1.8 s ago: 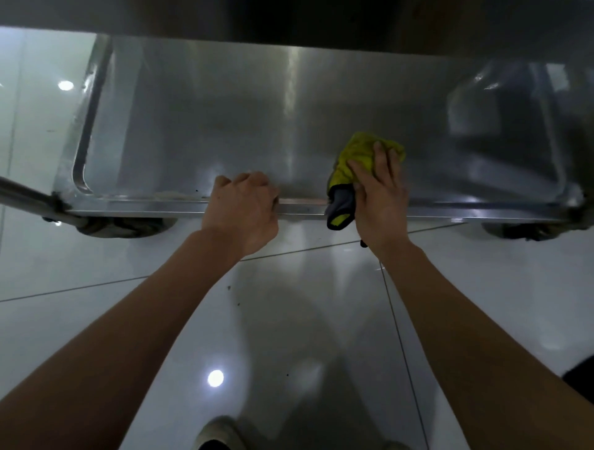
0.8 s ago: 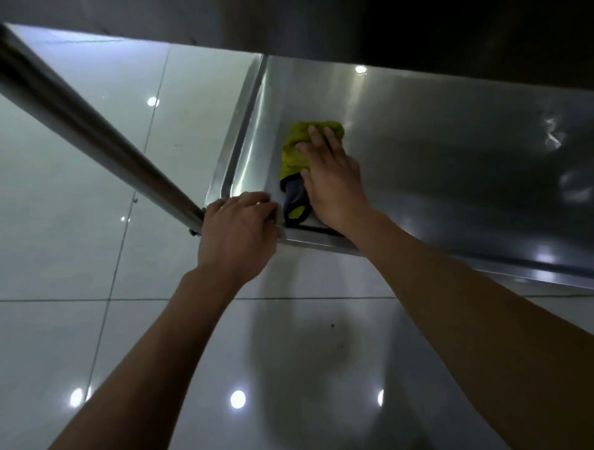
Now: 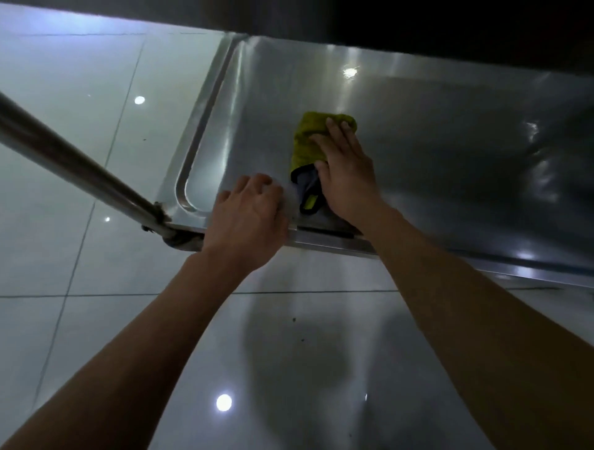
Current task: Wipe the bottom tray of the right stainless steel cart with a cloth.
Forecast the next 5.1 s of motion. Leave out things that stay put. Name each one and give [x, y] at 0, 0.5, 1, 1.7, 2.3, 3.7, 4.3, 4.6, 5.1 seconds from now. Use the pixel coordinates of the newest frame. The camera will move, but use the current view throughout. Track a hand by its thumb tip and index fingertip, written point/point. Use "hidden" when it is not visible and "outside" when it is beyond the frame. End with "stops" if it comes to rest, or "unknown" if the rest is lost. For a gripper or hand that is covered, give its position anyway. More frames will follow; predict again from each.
yellow and dark gray cleaning cloth: [315, 153] [474, 183] [437, 170] [246, 127] [348, 147] [550, 238] outside outside [478, 190]
left hand: [281, 209]/[278, 196] [406, 221]/[397, 212] [356, 213]/[357, 192] [234, 199]/[240, 189] [305, 213]/[306, 191] [514, 274]/[507, 248] [575, 280]/[554, 264] [564, 282]/[560, 257] [418, 222]/[412, 213]
right hand: [320, 160]/[315, 136] [483, 190]/[480, 166] [442, 173]/[442, 150] [252, 134]/[238, 108] [355, 153]/[344, 129] [556, 251]/[543, 229] outside outside [479, 199]/[472, 175]

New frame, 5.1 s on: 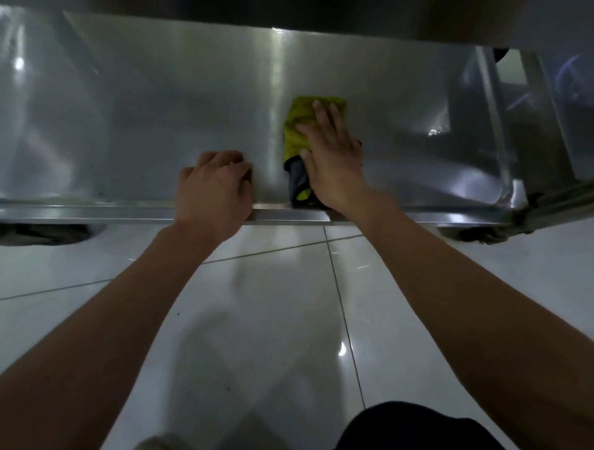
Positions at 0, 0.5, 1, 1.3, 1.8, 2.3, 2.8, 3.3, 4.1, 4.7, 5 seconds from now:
yellow and dark gray cleaning cloth: [306, 142] [318, 140] [478, 143] [472, 141] [338, 107] [272, 106] [454, 128] [455, 175] [218, 192] outside hidden
left hand: [242, 181]/[243, 173] [268, 184]/[268, 168] [379, 181]/[369, 176] [375, 187]/[374, 174] [265, 157]/[263, 153] [256, 171]/[248, 166] [383, 219]/[369, 187] [381, 219]/[369, 187] [142, 218]/[144, 190] outside unknown
right hand: [306, 151]/[300, 126] [326, 146]/[313, 124] [486, 151]/[481, 129] [476, 146]/[473, 124] [340, 113]/[333, 94] [280, 114]/[270, 98] [459, 134]/[455, 117] [459, 185]/[454, 165] [214, 225]/[211, 193] outside unknown

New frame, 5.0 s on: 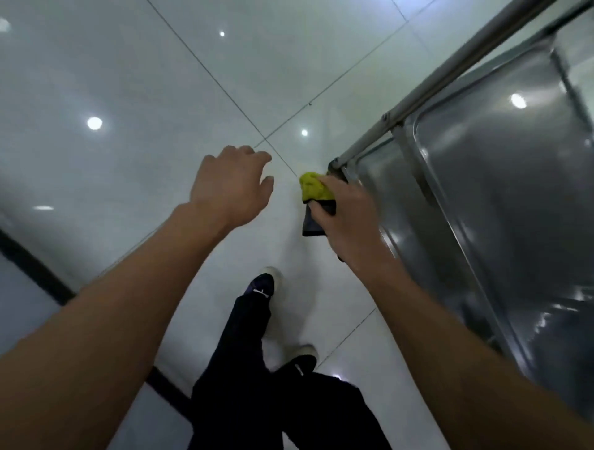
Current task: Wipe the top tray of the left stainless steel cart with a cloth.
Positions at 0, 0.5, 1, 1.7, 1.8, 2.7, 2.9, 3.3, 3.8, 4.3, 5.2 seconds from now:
yellow and dark gray cleaning cloth: [316, 199] outside hidden hidden hidden outside outside outside outside outside outside
right hand: [312, 204]/[313, 179] outside unknown

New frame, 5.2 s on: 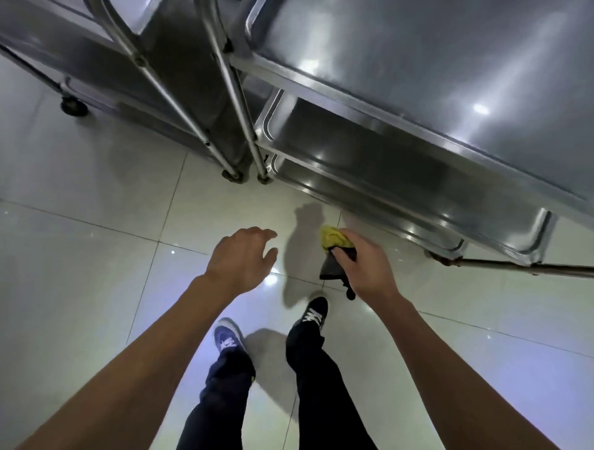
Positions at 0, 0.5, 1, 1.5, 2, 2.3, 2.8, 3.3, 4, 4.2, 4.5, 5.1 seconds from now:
yellow and dark gray cleaning cloth: [337, 251] [299, 237] [296, 208] [296, 176] [294, 177] [286, 171] [298, 175] [349, 199] [344, 192] [329, 182] [305, 164] [293, 157]
left hand: [273, 246]/[273, 231] [235, 217]/[243, 203] [266, 202]/[269, 190] [278, 188]/[281, 178] [272, 186]/[273, 183] [268, 186]/[271, 181] [274, 188]/[273, 181] [318, 204]/[321, 196] [311, 202]/[317, 192] [292, 187]/[294, 179] [277, 183]/[277, 179] [281, 184]/[280, 179]
right hand: [336, 248]/[333, 233] [299, 234]/[300, 223] [296, 207]/[299, 198] [297, 178]/[300, 167] [292, 181]/[297, 169] [285, 174]/[286, 161] [297, 181]/[298, 167] [349, 203]/[354, 192] [342, 194]/[347, 182] [326, 186]/[331, 173] [302, 170]/[305, 156] [293, 161]/[293, 148]

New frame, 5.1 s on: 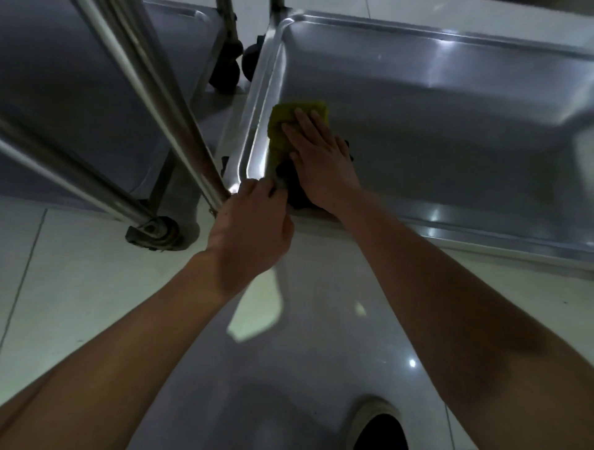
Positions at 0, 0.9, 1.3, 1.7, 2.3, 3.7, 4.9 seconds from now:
yellow and dark gray cleaning cloth: [293, 144] [507, 172] [397, 133] [282, 105] [423, 157] [461, 204] outside
left hand: [283, 215]/[275, 205] [412, 199]/[407, 186] [308, 171]/[299, 163] [286, 174]/[286, 169] [374, 219]/[371, 200] [396, 258]/[406, 221] outside
right hand: [295, 153]/[287, 122] [505, 175]/[511, 149] [394, 139]/[394, 113] [281, 115]/[268, 93] [428, 165]/[423, 142] [449, 217]/[453, 177] outside

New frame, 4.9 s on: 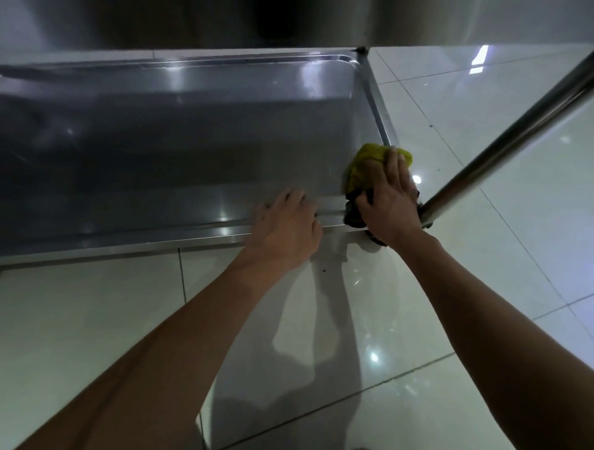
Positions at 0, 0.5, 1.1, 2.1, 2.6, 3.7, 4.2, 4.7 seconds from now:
yellow and dark gray cleaning cloth: [370, 180] [271, 168] [141, 171] [371, 148] [241, 132] [293, 112] [372, 147] [368, 192]
left hand: [316, 215]/[312, 208] [182, 206]/[183, 194] [119, 226]/[121, 223] [305, 189]/[303, 178] [155, 178]/[150, 179] [258, 185]/[252, 185] [298, 196]/[293, 179] [278, 210]/[276, 197]
right hand: [364, 194]/[370, 160] [261, 180]/[269, 143] [139, 176]/[131, 150] [364, 148]/[368, 125] [237, 139]/[235, 113] [290, 114]/[291, 92] [371, 147]/[373, 123] [362, 197]/[369, 171]

